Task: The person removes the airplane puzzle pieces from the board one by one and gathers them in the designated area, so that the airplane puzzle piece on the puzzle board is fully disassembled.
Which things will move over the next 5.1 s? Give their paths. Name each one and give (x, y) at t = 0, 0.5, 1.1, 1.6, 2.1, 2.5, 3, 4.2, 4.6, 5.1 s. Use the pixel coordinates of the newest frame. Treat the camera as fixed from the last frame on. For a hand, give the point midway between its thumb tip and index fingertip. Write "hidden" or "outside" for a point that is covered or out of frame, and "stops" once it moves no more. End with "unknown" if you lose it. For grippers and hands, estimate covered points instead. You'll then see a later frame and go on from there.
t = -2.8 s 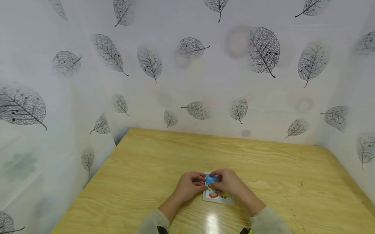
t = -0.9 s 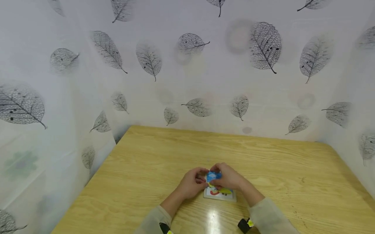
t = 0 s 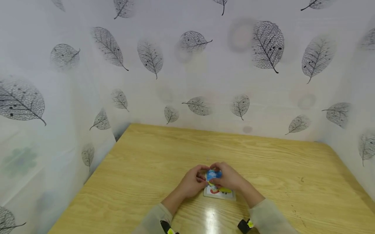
blue cloud corner puzzle piece: (212, 175) (212, 175) (217, 176) (229, 175) (242, 174) (240, 174) (239, 175) hidden hidden (242, 175)
right hand: (210, 175) (211, 173) (216, 175) (229, 174) (242, 171) (240, 172) (241, 173) (229, 171) (219, 171) (213, 174)

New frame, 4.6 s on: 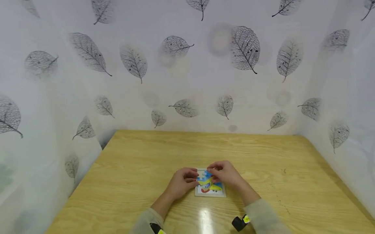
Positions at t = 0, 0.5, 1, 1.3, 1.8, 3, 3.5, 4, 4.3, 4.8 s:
blue sky edge puzzle piece: (208, 174) (208, 174) (209, 173) (209, 173) (209, 173) (222, 171) (234, 169) (240, 170) stops
right hand: (207, 170) (203, 173) (203, 173) (205, 174) (208, 171) (224, 168) (235, 167) (242, 168) stops

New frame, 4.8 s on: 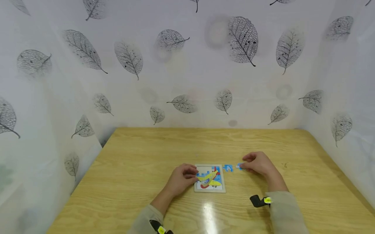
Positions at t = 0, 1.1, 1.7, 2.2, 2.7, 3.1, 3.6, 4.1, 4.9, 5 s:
blue puzzle piece with red airplane tail: (216, 170) (216, 170) (216, 170) (210, 172) (203, 174) (201, 174) (201, 173) (211, 170) (240, 162) (244, 162)
right hand: (242, 164) (228, 161) (216, 168) (213, 173) (213, 176) (207, 174) (202, 175) (211, 169) (241, 160) (245, 160)

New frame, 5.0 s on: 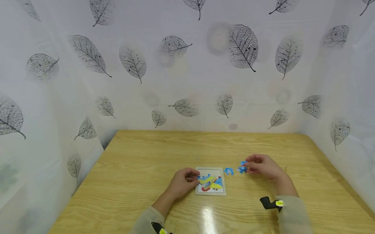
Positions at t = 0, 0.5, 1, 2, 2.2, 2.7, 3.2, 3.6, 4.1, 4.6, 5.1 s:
blue puzzle piece with red airplane tail: (245, 164) (255, 167) stops
blue puzzle piece with yellow wingtip: (202, 181) (202, 181) (202, 181) (202, 181) (202, 181) (202, 181) (201, 180) (201, 180) (203, 179) (216, 177) (229, 180)
right hand: (245, 163) (255, 166) (253, 163) (222, 167) (216, 170) (205, 177) (204, 178) (204, 178) (206, 176) (219, 176) (230, 178)

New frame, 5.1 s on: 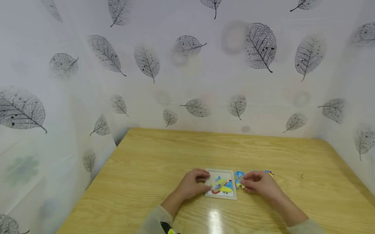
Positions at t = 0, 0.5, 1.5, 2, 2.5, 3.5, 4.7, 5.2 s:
yellow airplane body puzzle piece: (221, 183) (221, 183) (221, 183) (221, 183) (220, 182) (224, 181) (244, 182) (255, 185)
right hand: (241, 182) (241, 183) (226, 182) (219, 179) (220, 177) (223, 178) (245, 180) (257, 184)

